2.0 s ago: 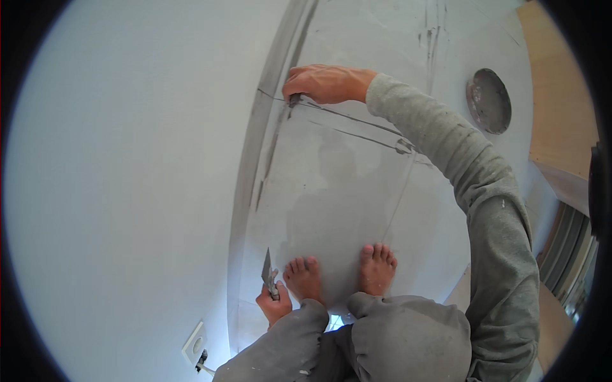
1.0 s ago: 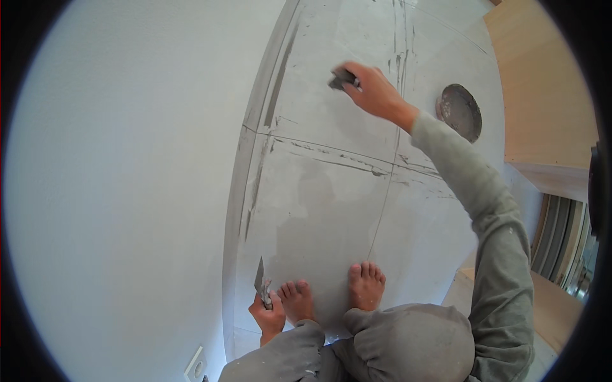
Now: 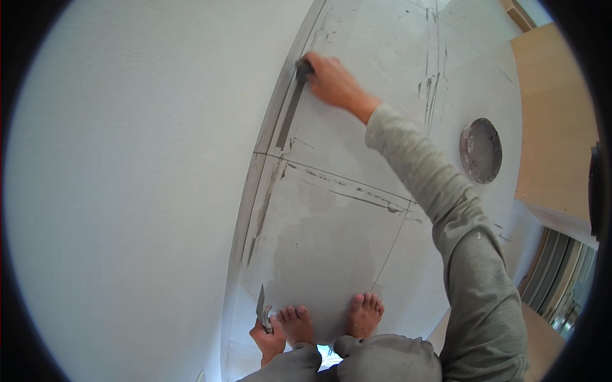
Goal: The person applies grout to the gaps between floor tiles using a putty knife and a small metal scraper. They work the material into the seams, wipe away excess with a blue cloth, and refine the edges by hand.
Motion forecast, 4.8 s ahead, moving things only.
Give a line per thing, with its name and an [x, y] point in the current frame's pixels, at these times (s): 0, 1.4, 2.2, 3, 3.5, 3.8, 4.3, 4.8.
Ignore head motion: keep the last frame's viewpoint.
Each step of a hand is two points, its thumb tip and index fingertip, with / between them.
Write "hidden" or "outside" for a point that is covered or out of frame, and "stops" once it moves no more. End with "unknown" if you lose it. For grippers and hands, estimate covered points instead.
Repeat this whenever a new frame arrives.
putty knife with green-tipped handle: [263, 311] [333, 243] [365, 46] [356, 68] [339, 44] [342, 36] [446, 91] [460, 106]
small gray grout scraper: [303, 69] [436, 57] [449, 64] [422, 11] [396, 190] [490, 247] [420, 222] [498, 238]
round dark grout bowl: [481, 150] [481, 150] [481, 150] [481, 150] [481, 150] [481, 150] [481, 150] [464, 143]
left hand: [273, 317]/[269, 308] [346, 245]/[347, 239] [373, 67]/[358, 43] [355, 84]/[348, 61] [351, 74]/[339, 58] [348, 63]/[336, 50] [445, 115]/[437, 108] [456, 136]/[452, 128]
right hand: [313, 75]/[307, 65] [443, 64]/[438, 56] [455, 69]/[450, 64] [427, 13]/[423, 9] [410, 204]/[403, 186] [490, 249]/[495, 244] [426, 233]/[431, 219] [497, 241]/[501, 238]

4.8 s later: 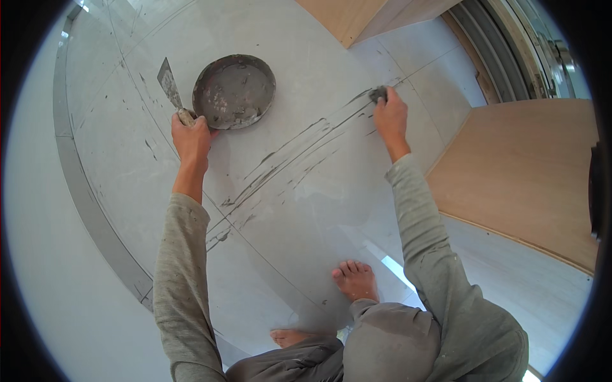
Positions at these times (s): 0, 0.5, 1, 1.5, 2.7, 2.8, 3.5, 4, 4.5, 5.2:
putty knife with green-tipped handle: [176, 100] [154, 113] [121, 252] [167, 339] [215, 312] [214, 317] [218, 327] [221, 326] [222, 325] [228, 327]
small gray grout scraper: [378, 95] [271, 183] [351, 92] [224, 222] [424, 81] [425, 76] [419, 90] [402, 80] [410, 84] [433, 81]
round dark grout bowl: [234, 92] [214, 96] [160, 211] [186, 297] [263, 289] [262, 293] [263, 302] [266, 302] stops
left hand: [204, 116]/[197, 115] [186, 130]/[178, 124] [153, 253]/[144, 250] [194, 332]/[181, 327] [245, 319]/[232, 311] [244, 324]/[232, 315] [247, 332]/[233, 324] [250, 330]/[235, 322] [251, 331]/[238, 324] [254, 332]/[243, 326]
right hand: [379, 98]/[381, 90] [287, 183]/[274, 178] [354, 95]/[354, 85] [237, 219]/[230, 215] [422, 84]/[422, 73] [428, 81]/[429, 72] [421, 95]/[416, 84] [410, 83]/[403, 70] [415, 89]/[413, 75] [433, 84]/[433, 70]

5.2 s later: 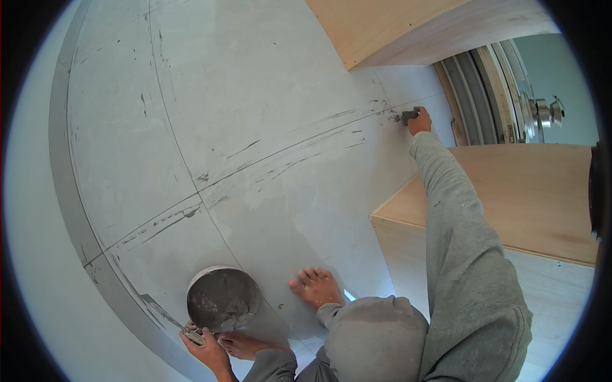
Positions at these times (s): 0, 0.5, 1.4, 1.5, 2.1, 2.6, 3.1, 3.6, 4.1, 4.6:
putty knife with green-tipped handle: [175, 322] [181, 319] [194, 328] [194, 329] [195, 327] [192, 326] [185, 331] [195, 331] stops
small gray grout scraper: [409, 117] [338, 112] [227, 221] [224, 216] [194, 193] [222, 235] [242, 262] [277, 273] [235, 232] [248, 262]
round dark grout bowl: [224, 299] [219, 300] [206, 316] [206, 317] [208, 316] [209, 314] [194, 318] stops
left hand: [203, 331]/[191, 323] [205, 328]/[195, 323] [209, 337]/[199, 333] [209, 337]/[199, 333] [212, 336]/[200, 330] [213, 335]/[204, 331] [204, 339]/[196, 336] [209, 335]/[199, 334] stops
right hand: [409, 119]/[412, 107] [336, 121]/[335, 109] [244, 220]/[226, 223] [244, 220]/[225, 222] [206, 186]/[190, 187] [235, 232]/[215, 233] [258, 254]/[242, 267] [299, 273]/[280, 278] [248, 232]/[231, 236] [261, 256]/[246, 259]

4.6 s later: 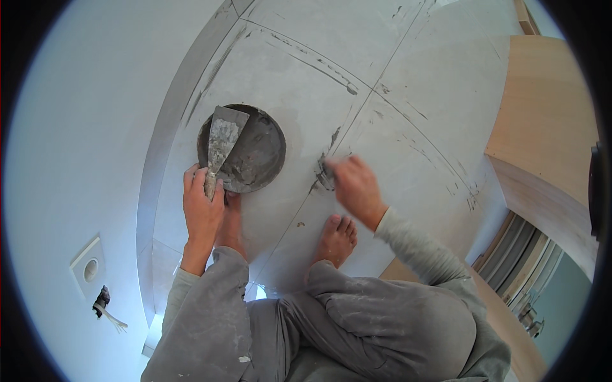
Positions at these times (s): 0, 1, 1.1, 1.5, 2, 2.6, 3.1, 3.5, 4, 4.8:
small gray grout scraper: [327, 168] [310, 220] [341, 163] [282, 246] [326, 199] [296, 206] [299, 37] [351, 87] [317, 96] [396, 107]
left hand: [219, 182]/[208, 170] [220, 185]/[208, 171] [224, 186]/[210, 172] [223, 184]/[210, 170] [223, 185]/[211, 171] [226, 185]/[211, 172] [225, 184]/[210, 168] [227, 173]/[211, 159] [193, 208]/[192, 195] [198, 182]/[178, 159]
right hand: [340, 176]/[330, 165] [328, 224]/[312, 215] [340, 182]/[326, 167] [294, 250]/[280, 242] [337, 206]/[326, 195] [308, 214]/[297, 202] [313, 38]/[298, 33] [365, 83]/[352, 85] [321, 96]/[310, 85] [398, 113]/[408, 109]

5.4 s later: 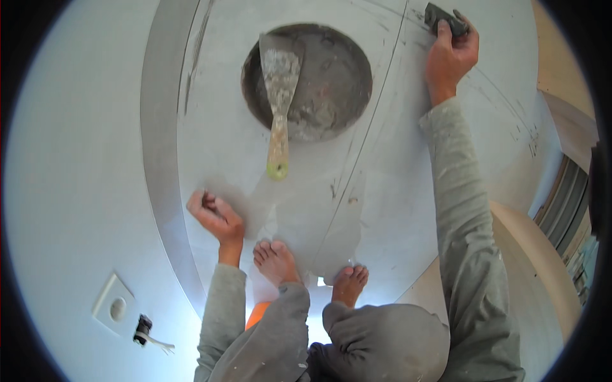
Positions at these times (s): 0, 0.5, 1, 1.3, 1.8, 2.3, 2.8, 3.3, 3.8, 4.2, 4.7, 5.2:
small gray grout scraper: [444, 21] [385, 153] [402, 129] [399, 176] [433, 306] outside outside outside outside outside outside [340, 380]
orange plastic bucket: [257, 314] [257, 314] [257, 314] [257, 314] [257, 314] [257, 314] [257, 314] [257, 314] [262, 322] [296, 348] [327, 366] [327, 355]
left hand: [218, 199]/[202, 190] [223, 193]/[214, 181] [290, 365]/[287, 354] outside outside outside outside [249, 342]/[233, 335] [264, 346]/[266, 341] [307, 374]/[299, 366] outside outside/[316, 380]
right hand: [444, 20]/[455, 13] [387, 157]/[389, 136] [406, 133]/[409, 118] [397, 179]/[398, 166] [439, 310]/[445, 291] outside/[394, 381] outside outside outside outside outside outside/[341, 377]

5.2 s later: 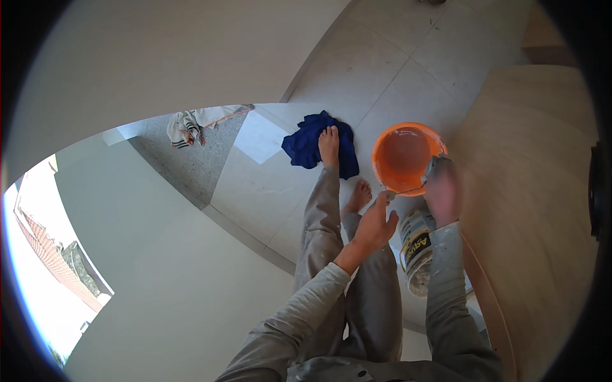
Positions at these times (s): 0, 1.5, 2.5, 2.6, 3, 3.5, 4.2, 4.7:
small gray grout scraper: [435, 169] [316, 231] [347, 160] [353, 141] [366, 135] [364, 116] [367, 117] [380, 110]
orange plastic bucket: [409, 159] [176, 157] [193, 151] stops
blue cloth: [318, 143] [318, 143] [318, 143] [318, 143] [241, 119] [250, 119] [236, 118] [297, 127]
left hand: [394, 215]/[390, 193] [171, 164]/[171, 167] [208, 136]/[203, 128] [236, 126]/[235, 113] [263, 96]/[257, 92] [286, 116]/[283, 110] [256, 88]/[253, 82] [326, 109]/[322, 106]
right hand: [445, 166]/[440, 154] [316, 230]/[320, 224] [345, 160]/[352, 154] [351, 142]/[357, 134] [366, 136]/[368, 130] [365, 113]/[367, 108] [368, 115]/[370, 109] [382, 109]/[384, 105]

